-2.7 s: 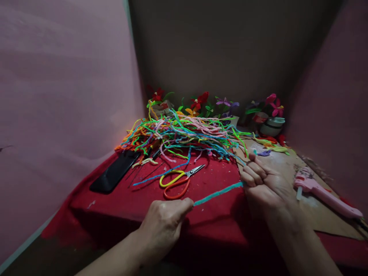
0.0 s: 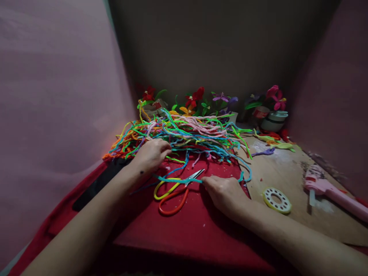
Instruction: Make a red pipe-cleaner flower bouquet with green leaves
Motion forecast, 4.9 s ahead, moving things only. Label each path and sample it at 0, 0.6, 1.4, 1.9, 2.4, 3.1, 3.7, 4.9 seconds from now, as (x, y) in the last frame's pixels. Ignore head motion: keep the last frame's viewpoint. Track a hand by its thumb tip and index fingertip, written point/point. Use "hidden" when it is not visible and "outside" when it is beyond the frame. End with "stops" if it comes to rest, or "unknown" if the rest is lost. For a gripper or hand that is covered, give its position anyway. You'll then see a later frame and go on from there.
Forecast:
teal pipe cleaner: (197, 181) (196, 187) (190, 192) stops
left hand: (171, 151)/(172, 153) (177, 159)/(176, 163) (181, 130)/(181, 130) (179, 143)/(174, 148) (167, 125)/(165, 131) (173, 131)/(171, 131) (187, 156)/(185, 158) (188, 139)/(190, 135)
right hand: (208, 185)/(204, 187) (207, 192)/(205, 194) (204, 193)/(204, 198) (204, 194)/(202, 197) (204, 196)/(201, 196) (206, 194)/(204, 198) stops

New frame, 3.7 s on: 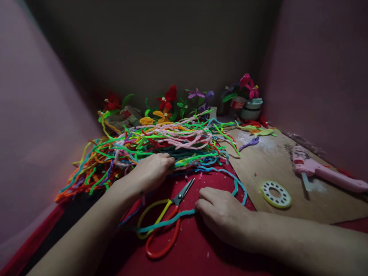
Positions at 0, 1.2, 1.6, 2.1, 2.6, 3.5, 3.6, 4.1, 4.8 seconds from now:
teal pipe cleaner: (189, 212) (187, 214) (188, 214) (186, 215) (186, 214) (185, 214) (186, 214) (186, 213) (191, 181)
left hand: (172, 169)/(170, 172) (170, 148)/(171, 142) (173, 143)/(173, 144) (170, 145)/(170, 145) (173, 161)/(173, 166) (169, 149)/(168, 153) (164, 146)/(164, 150) (172, 157)/(173, 150) (160, 173)/(166, 177)
right hand: (202, 208)/(202, 216) (202, 209)/(202, 216) (201, 209)/(203, 216) (201, 209)/(203, 216) (201, 208)/(202, 214) (199, 210)/(201, 215) (199, 210)/(201, 215) (199, 207)/(200, 213) (203, 167)/(199, 170)

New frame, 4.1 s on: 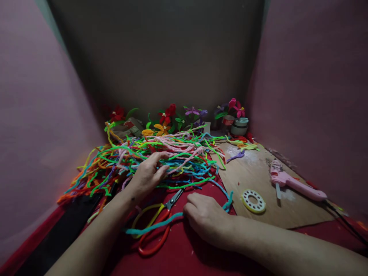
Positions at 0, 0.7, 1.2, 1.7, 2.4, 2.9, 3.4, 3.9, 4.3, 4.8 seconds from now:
teal pipe cleaner: (177, 216) (183, 187) hidden hidden hidden hidden hidden hidden hidden hidden
light pink pipe cleaner: hidden hidden hidden hidden hidden (173, 153) (172, 156) (126, 149) (164, 152) (202, 168)
left hand: (168, 165)/(169, 159) (156, 179)/(161, 183) (162, 173)/(164, 168) (168, 176)/(166, 154) (172, 159)/(172, 149) (166, 160)/(169, 163) (165, 158)/(167, 161) unknown
right hand: (189, 212)/(189, 217) (194, 175)/(190, 178) (186, 148)/(182, 146) (178, 153)/(175, 151) (187, 140)/(187, 145) (181, 157)/(178, 155) (182, 161)/(176, 157) (187, 161)/(177, 156) (180, 161)/(172, 156) (223, 138)/(225, 137)

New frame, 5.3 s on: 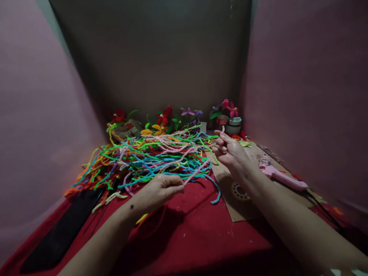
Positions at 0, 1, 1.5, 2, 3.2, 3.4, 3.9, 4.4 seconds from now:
light pink pipe cleaner: (198, 169) (209, 174) (189, 146) (188, 159) (173, 166) (175, 168) (177, 167) (172, 167)
left hand: (185, 187)/(180, 197) (180, 181)/(175, 190) (170, 169)/(172, 174) (169, 172)/(168, 178) (182, 172)/(182, 174) (184, 174)/(184, 167) (176, 166)/(179, 167) (177, 170)/(180, 170)
right hand: (220, 134)/(219, 133) (214, 139)/(207, 138) (213, 144)/(200, 148) (206, 150)/(202, 148) (186, 169)/(181, 169) (184, 173)/(182, 168) (185, 173)/(183, 181) (184, 174)/(180, 177)

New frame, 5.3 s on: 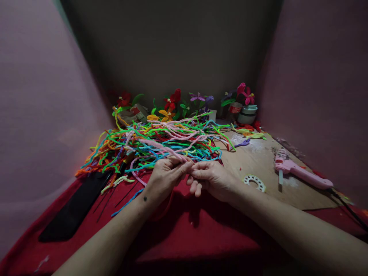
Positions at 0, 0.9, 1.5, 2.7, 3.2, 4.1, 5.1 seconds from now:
light pink pipe cleaner: (175, 155) (178, 157) (182, 161) (194, 150) (192, 153) (193, 160) (185, 193)
left hand: (194, 163)/(193, 168) (184, 156)/(181, 164) (184, 155)/(183, 162) (199, 174)/(196, 182) (198, 176)/(197, 180) (188, 173)/(191, 174) (187, 172)/(191, 171)
right hand: (189, 174)/(189, 177) (186, 176)/(185, 178) (187, 175)/(184, 178) (194, 164)/(195, 169) (194, 167)/(194, 169) (193, 177)/(198, 184) (192, 174)/(192, 179)

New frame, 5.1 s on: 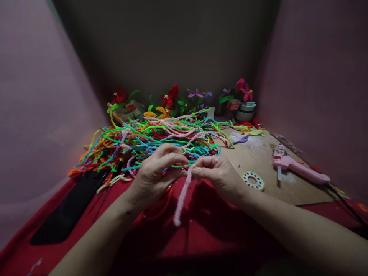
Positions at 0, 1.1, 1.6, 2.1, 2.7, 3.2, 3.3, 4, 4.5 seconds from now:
light pink pipe cleaner: (184, 190) (181, 153) (186, 169) (188, 172) (181, 188) (192, 190) (194, 188) (191, 186) (195, 174)
left hand: (186, 169)/(190, 168) (186, 167)/(183, 176) (184, 166)/(180, 175) (188, 170)/(187, 176) (188, 167)/(187, 174) (188, 166)/(188, 171) (189, 165)/(188, 169) (191, 160)/(186, 163) (201, 172)/(196, 184)
right hand: (191, 171)/(191, 176) (192, 172)/(184, 171) (187, 170)/(187, 183) (186, 177)/(187, 179) (186, 175)/(187, 182) (187, 176)/(188, 182) (188, 176)/(187, 181) (187, 174)/(188, 181) (192, 167)/(191, 167)

